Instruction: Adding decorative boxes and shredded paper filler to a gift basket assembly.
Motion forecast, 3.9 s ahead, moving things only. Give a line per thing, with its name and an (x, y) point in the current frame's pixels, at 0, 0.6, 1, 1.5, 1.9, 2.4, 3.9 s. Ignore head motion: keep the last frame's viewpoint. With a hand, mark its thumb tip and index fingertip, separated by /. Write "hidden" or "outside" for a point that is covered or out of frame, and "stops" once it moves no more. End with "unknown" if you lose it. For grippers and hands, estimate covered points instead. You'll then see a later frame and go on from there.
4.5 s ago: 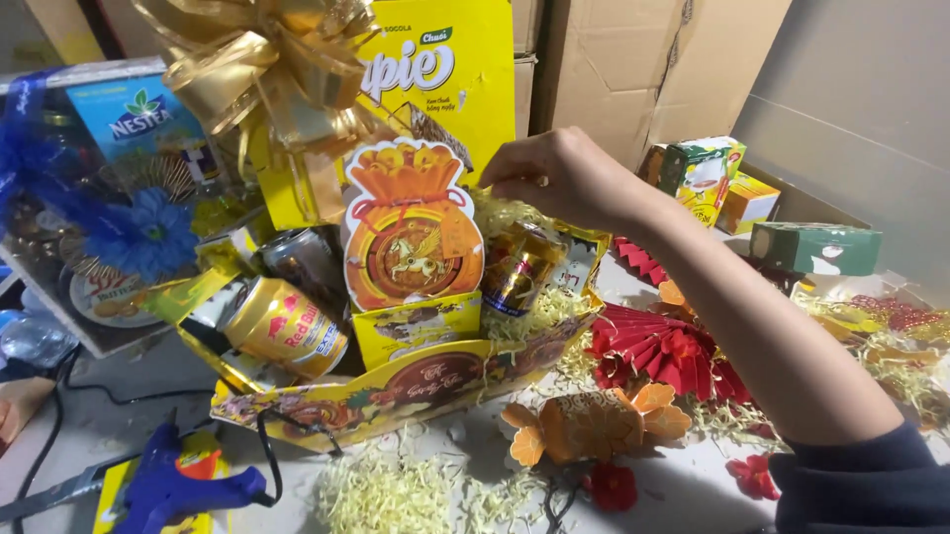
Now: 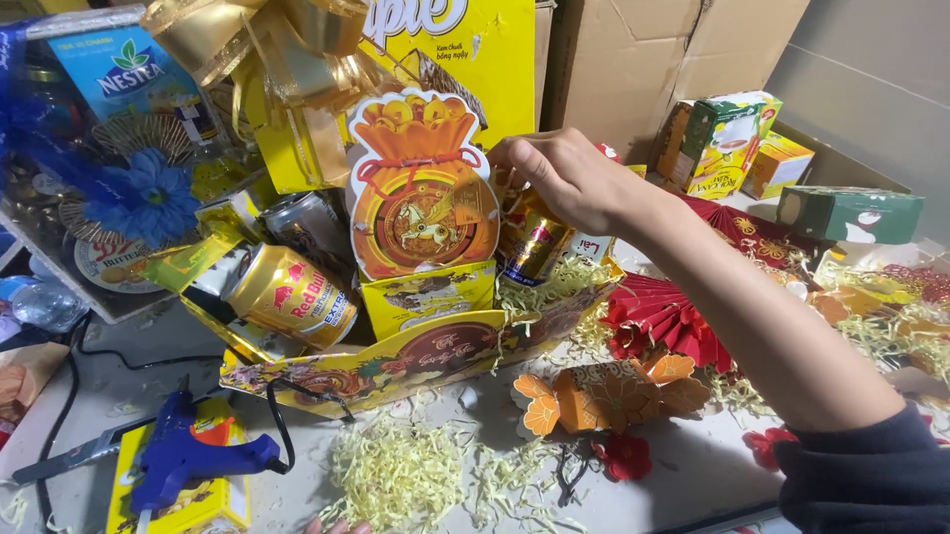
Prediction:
clump of yellow shredded paper: (395, 472) (395, 472) (395, 472) (428, 456) (426, 491) (397, 499) (362, 513)
right hand: (528, 134)/(491, 172) (533, 153)/(502, 168) (558, 232)/(533, 223) outside/(446, 429) (463, 475)/(449, 460) (503, 322)/(488, 315) (285, 241)/(344, 237)

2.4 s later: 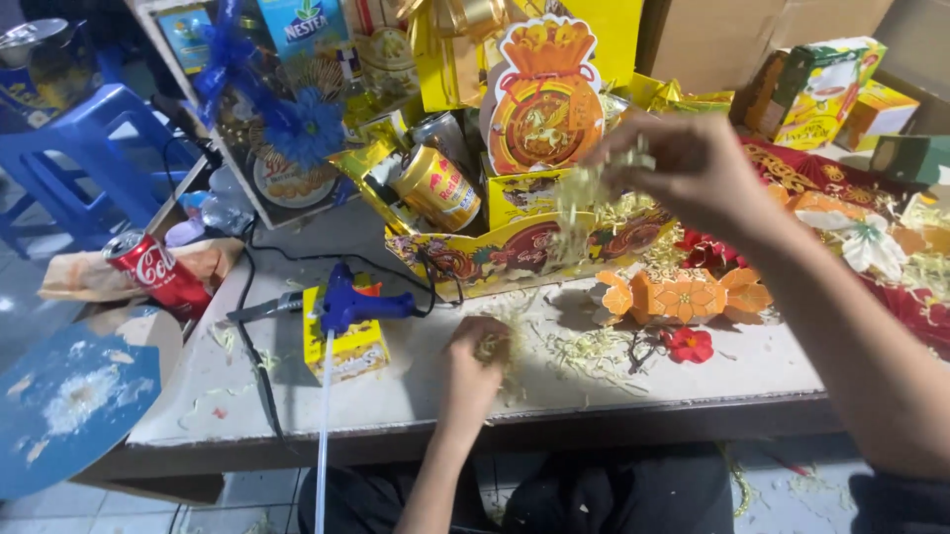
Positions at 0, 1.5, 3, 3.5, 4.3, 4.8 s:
clump of yellow shredded paper: (497, 344) (482, 328) (478, 332) (508, 336) (515, 231) (500, 270)
tuft of yellow shredded paper: (586, 190) hidden (461, 167) (464, 152) stops
left hand: (505, 346)/(511, 337) (506, 339)/(491, 304) (501, 344)/(492, 310) (517, 366)/(522, 350) (510, 308)/(473, 262) (506, 293)/(485, 255)
right hand: (606, 171)/(596, 163) (429, 132)/(469, 134) (373, 134)/(435, 149) (493, 175)/(487, 157) (527, 228)/(531, 211) (521, 266)/(506, 235)

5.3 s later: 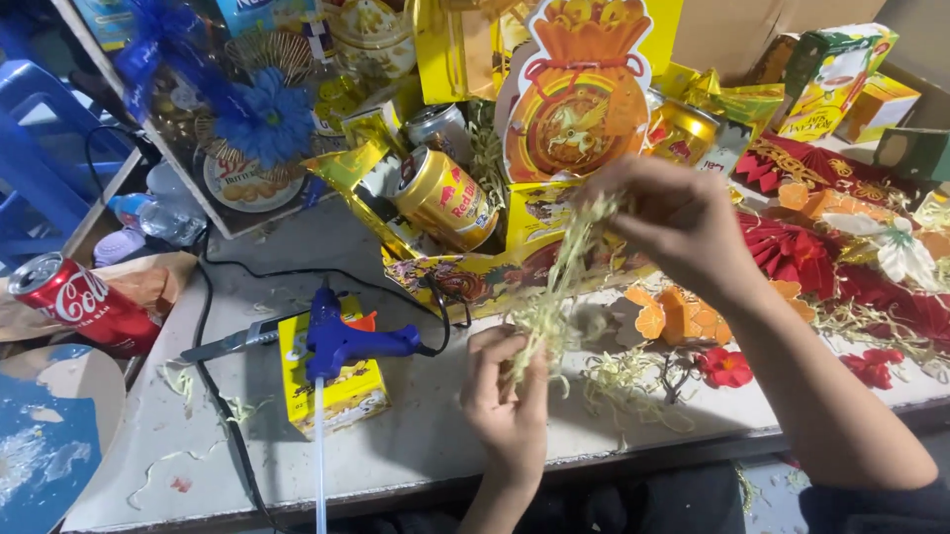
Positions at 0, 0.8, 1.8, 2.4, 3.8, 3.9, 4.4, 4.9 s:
clump of yellow shredded paper: (543, 319) (523, 323) (490, 261) (500, 251) (498, 250) (491, 254) (488, 254) (498, 249)
left hand: (544, 354)/(530, 341) (542, 362)/(514, 326) (541, 322)/(523, 286) (541, 315)/(505, 269) (535, 302)/(491, 260) (544, 290)/(500, 256) (554, 287)/(500, 261) (546, 292)/(510, 261)
right hand: (593, 216)/(582, 202) (516, 264)/(505, 246) (535, 291)/(519, 258) (545, 287)/(521, 243) (540, 280)/(519, 230) (531, 289)/(511, 233) (524, 288)/(502, 246) (561, 297)/(536, 252)

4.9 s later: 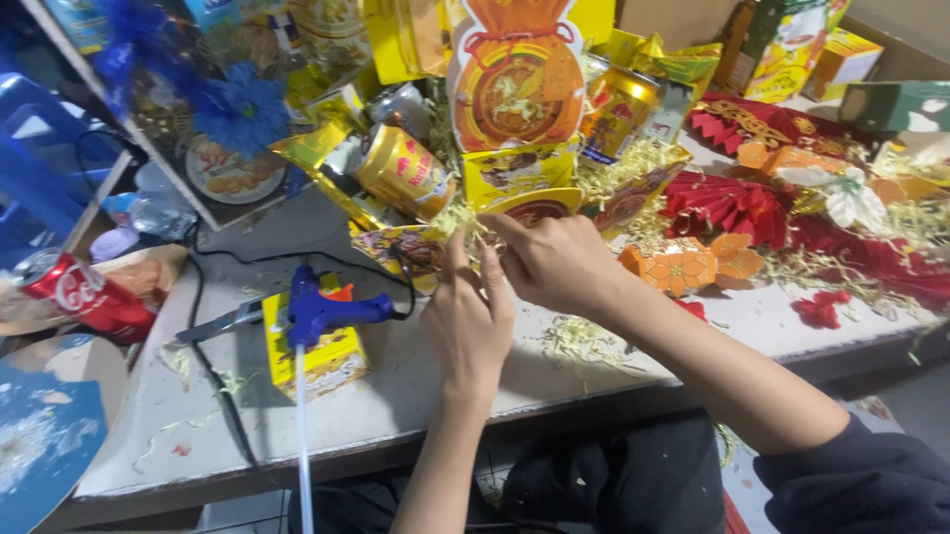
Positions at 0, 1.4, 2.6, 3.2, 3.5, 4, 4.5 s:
orange candy-shaped box: (794, 162) (794, 162) (794, 162) (794, 162) (794, 162) (794, 162) (774, 156)
white artificial flower: (846, 193) (846, 193) outside (867, 126) outside outside outside
left hand: (487, 249)/(462, 227) (521, 321)/(535, 310) (525, 322)/(541, 314) (760, 225)/(764, 256) (693, 254)/(673, 232) (582, 320)/(585, 267) (574, 306)/(579, 271)
right hand: (510, 257)/(487, 218) outside outside (880, 108)/(858, 113) outside (835, 164)/(826, 155) (778, 172)/(765, 160)

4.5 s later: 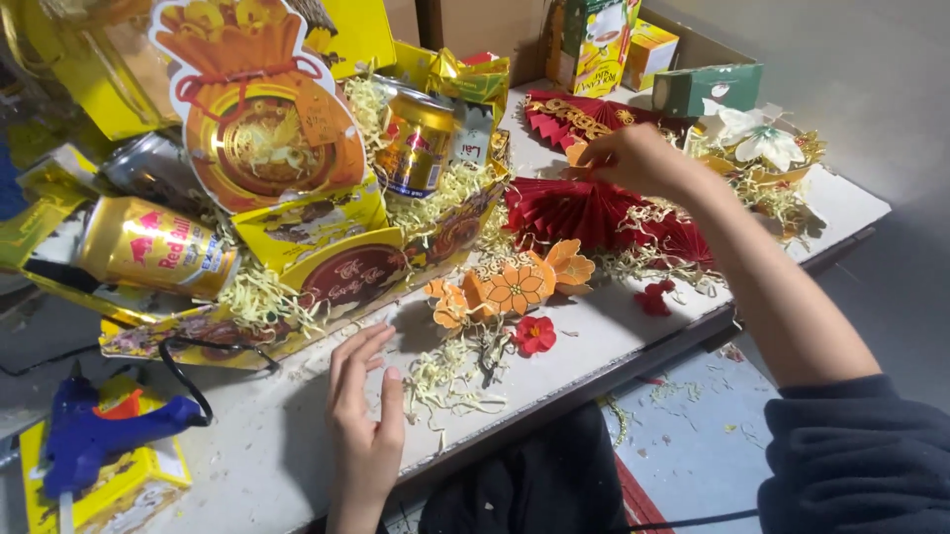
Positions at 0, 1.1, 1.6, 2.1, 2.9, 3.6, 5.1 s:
orange candy-shaped box: (597, 156) (636, 138) (803, 45) (799, 93) (811, 107) stops
loose yellow shredded paper: hidden hidden (681, 194) (681, 194) (648, 177) (463, 328) (476, 350)
left hand: (395, 373)/(396, 332) (397, 372)/(402, 337) (399, 371)/(404, 338) (394, 373)/(401, 343) (399, 370)/(406, 339) (413, 381)/(387, 326) (479, 401)/(454, 328)
right hand: (592, 178)/(580, 167) (663, 162)/(678, 154) (825, 68)/(844, 38) (844, 99)/(836, 51) (676, 180)/(663, 160) (493, 304)/(464, 294) (585, 270)/(581, 192)

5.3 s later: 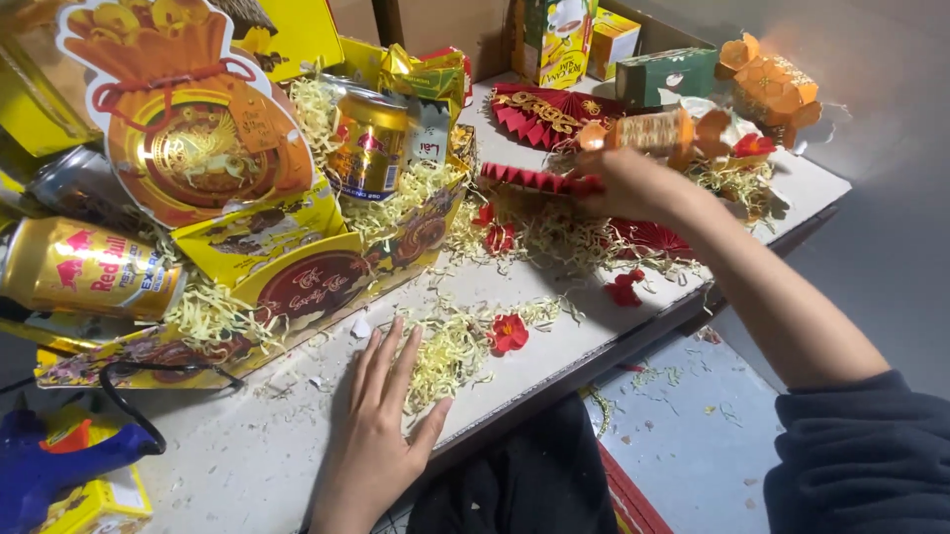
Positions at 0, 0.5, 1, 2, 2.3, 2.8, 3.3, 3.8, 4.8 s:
orange candy-shaped box: (653, 136) (653, 136) (653, 136) (640, 98) (557, 178) stops
red pleated paper fan: (537, 181) (641, 51) (571, 137) stops
loose yellow shredded paper: (445, 353) (445, 353) (445, 353) (445, 353) (445, 353) (445, 353) (440, 346) (447, 296) (394, 326)
heap of yellow shredded paper: (552, 237) (552, 237) (552, 237) (552, 237) (552, 237) (483, 249) (450, 288) (465, 283) (461, 296)
small red artificial blossom: (508, 332) (508, 332) (508, 332) (508, 332) (508, 332) (508, 332) (508, 332) (502, 327) (551, 294)
left hand: (447, 402)/(417, 330) (449, 396)/(417, 327) (444, 400)/(414, 332) (402, 371)/(416, 348) (441, 399)/(411, 341) (432, 391)/(407, 331) (454, 399)/(384, 321) (472, 368)/(466, 316) (389, 360)/(372, 333)
right hand: (589, 203)/(572, 185) (679, 35)/outside (499, 212)/(495, 197) (648, 135)/(670, 101) (570, 168)/(554, 132) (490, 224)/(497, 212) (480, 280)/(435, 232) (507, 345)/(489, 321) (596, 209)/(587, 193)

